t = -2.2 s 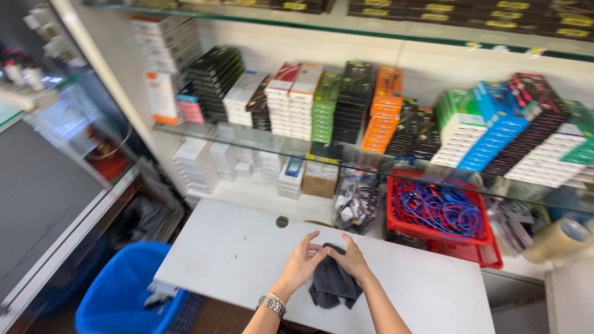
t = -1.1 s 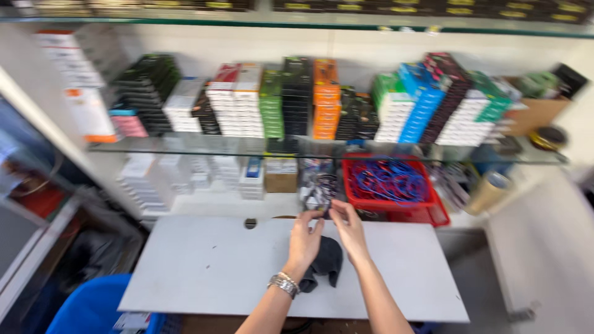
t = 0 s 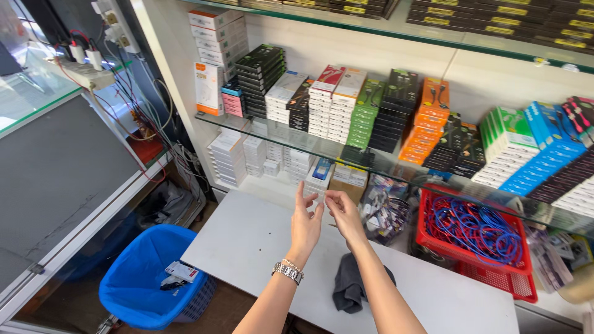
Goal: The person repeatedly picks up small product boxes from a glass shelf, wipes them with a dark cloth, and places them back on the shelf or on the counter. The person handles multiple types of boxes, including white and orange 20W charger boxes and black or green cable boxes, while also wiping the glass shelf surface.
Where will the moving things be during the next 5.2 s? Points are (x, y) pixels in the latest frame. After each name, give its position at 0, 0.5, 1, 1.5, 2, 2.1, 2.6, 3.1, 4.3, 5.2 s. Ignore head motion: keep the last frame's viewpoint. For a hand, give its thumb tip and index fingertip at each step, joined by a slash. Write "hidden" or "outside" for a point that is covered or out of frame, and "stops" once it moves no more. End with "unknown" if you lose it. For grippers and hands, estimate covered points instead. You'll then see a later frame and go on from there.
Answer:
single white and orange 20W charger box: (208, 89) (208, 89) (208, 89) (205, 92) (221, 124) (232, 138) (275, 208) (284, 236) hidden hidden
left hand: (321, 204)/(300, 181) (227, 141)/(218, 131) (202, 108)/(196, 104) (203, 109)/(197, 105) (212, 137)/(213, 127) (222, 152)/(221, 140) (265, 220)/(267, 206) (273, 248)/(271, 233) (202, 64)/(201, 60) (209, 58)/(208, 56)
right hand: (328, 199)/(326, 194) (240, 141)/(246, 134) (217, 111)/(229, 111) (211, 115)/(222, 115) (233, 137)/(242, 126) (242, 150)/(251, 137) (285, 220)/(293, 210) (292, 251)/(302, 238) (227, 66)/(237, 65) (219, 52)/(232, 51)

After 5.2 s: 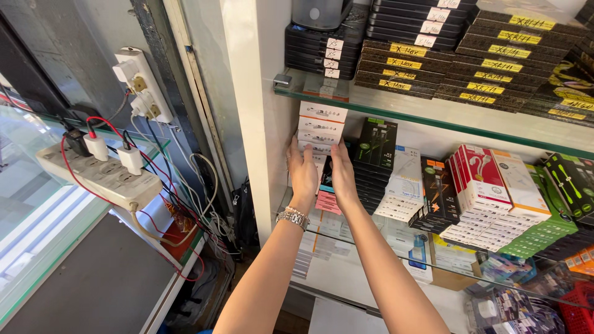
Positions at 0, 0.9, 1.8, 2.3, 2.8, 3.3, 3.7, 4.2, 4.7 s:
taller stack of white and orange 20W charger boxes: (320, 130) (317, 129) (319, 133) (326, 134) (312, 132) (318, 142) (313, 134) (310, 138) (306, 130)
left hand: (308, 147)/(294, 137) (301, 152)/(292, 141) (301, 160)/(286, 150) (298, 141)/(303, 132) (287, 142)/(292, 136) (297, 165)/(291, 153) (295, 153)/(291, 142) (293, 173)/(287, 157) (314, 202)/(315, 193)
right hand: (335, 146)/(337, 133) (333, 156)/(335, 149) (341, 152)/(341, 145) (339, 152)/(343, 134) (336, 152)/(340, 140) (331, 174)/(339, 153) (334, 158)/(338, 141) (331, 153)/(332, 138) (343, 217)/(347, 208)

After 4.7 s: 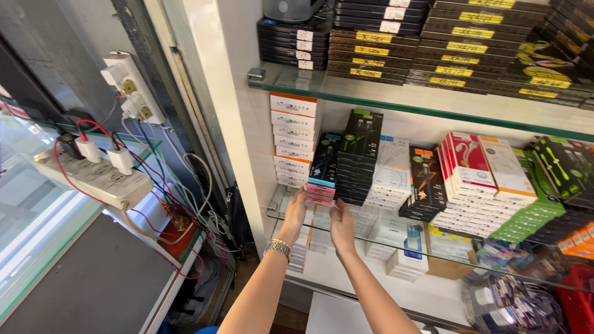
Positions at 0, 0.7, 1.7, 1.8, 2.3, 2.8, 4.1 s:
small stack of black, blue and pink cable boxes: (323, 172) (322, 177) (323, 186) (321, 190) (340, 249) (405, 315) outside
left hand: (304, 193)/(306, 185) (299, 179)/(302, 176) (308, 186)/(308, 187) (305, 193)/(307, 195) (321, 263)/(313, 252) outside/(375, 322) (400, 289)/(401, 282)
right hand: (334, 207)/(338, 198) (331, 201)/(340, 186) (328, 192)/(320, 196) (326, 199)/(318, 202) (347, 265)/(336, 255) outside/(402, 321) (431, 292)/(442, 273)

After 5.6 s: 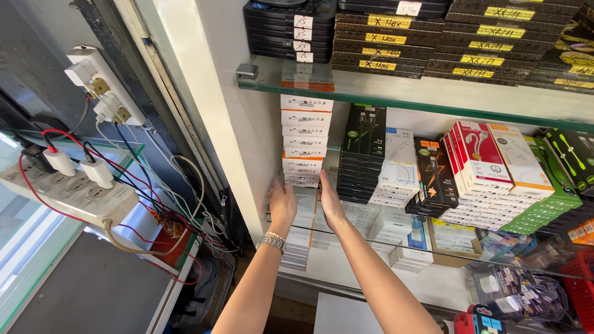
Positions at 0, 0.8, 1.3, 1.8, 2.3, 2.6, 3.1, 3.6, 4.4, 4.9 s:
taller stack of white and orange 20W charger boxes: (305, 125) (305, 132) (305, 132) (305, 138) (309, 135) (323, 136) (333, 161) (385, 240) outside outside
shorter stack of white and orange 20W charger boxes: (303, 173) (303, 185) (312, 184) stops
left hand: (287, 184)/(279, 176) (286, 192)/(286, 180) (276, 150)/(279, 134) (269, 144)/(283, 138) (303, 139)/(292, 127) (318, 158)/(299, 136) (330, 215)/(300, 179) (379, 302)/(333, 256) outside outside
right hand: (325, 172)/(316, 171) (323, 183)/(318, 182) (325, 156)/(334, 139) (341, 156)/(329, 148) (338, 145)/(333, 135) (343, 165)/(340, 148) (349, 217)/(349, 185) (390, 304)/(387, 258) outside outside

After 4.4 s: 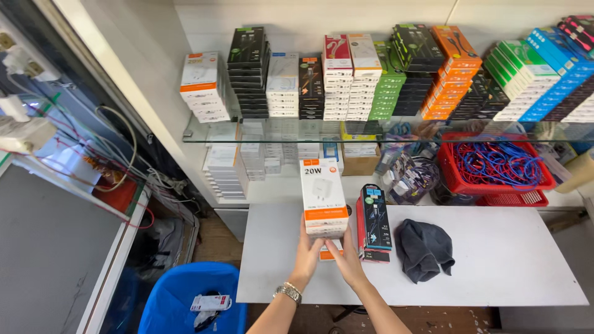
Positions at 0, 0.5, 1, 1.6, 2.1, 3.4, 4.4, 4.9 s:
taller stack of white and orange 20W charger boxes: (323, 195) (338, 215) stops
shorter stack of white and orange 20W charger boxes: (204, 86) (204, 86) (204, 86) (204, 86) (204, 86) (190, 88) (277, 203) (291, 221)
left hand: (321, 237)/(307, 210) (329, 252)/(317, 230) (302, 228)/(304, 232) (270, 182)/(271, 178) (189, 128)/(190, 130) (183, 127)/(194, 123) (255, 230)/(261, 226) (272, 244)/(277, 243)
right hand: (328, 240)/(340, 217) (338, 255)/(355, 238) (360, 236)/(350, 234) (323, 171)/(319, 168) (238, 126)/(242, 128) (218, 113)/(229, 113) (294, 226)/(299, 222) (306, 240)/(311, 240)

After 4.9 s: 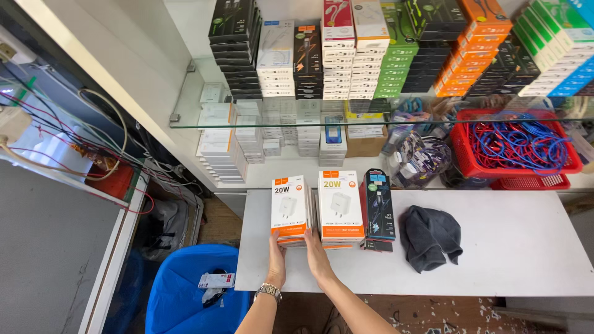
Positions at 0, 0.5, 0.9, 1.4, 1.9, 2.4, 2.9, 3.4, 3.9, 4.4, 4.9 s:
taller stack of white and orange 20W charger boxes: (340, 206) (340, 206) (335, 207) (330, 203) (320, 205) stops
stack of black and green cable boxes: (236, 48) (236, 48) (236, 48) (236, 48) (236, 48) (236, 48) (236, 48) (228, 46) (211, 62) (219, 81) (301, 138)
left hand: (272, 233)/(277, 230) (287, 230)/(288, 225) (288, 222)/(279, 217) (285, 220)/(277, 210) (276, 216)/(266, 204) (258, 163)/(246, 154) (220, 99)/(216, 94) (220, 95)/(223, 88) (185, 77)/(208, 81) (199, 102)/(221, 100) (275, 166)/(282, 151)
right hand: (307, 230)/(312, 227) (363, 243)/(355, 245) (359, 206)/(342, 211) (345, 207)/(337, 207) (339, 203)/(329, 211) (327, 134)/(325, 133) (268, 99)/(265, 100) (262, 105)/(258, 103) (241, 75)/(237, 85) (252, 102)/(247, 104) (331, 161)/(318, 156)

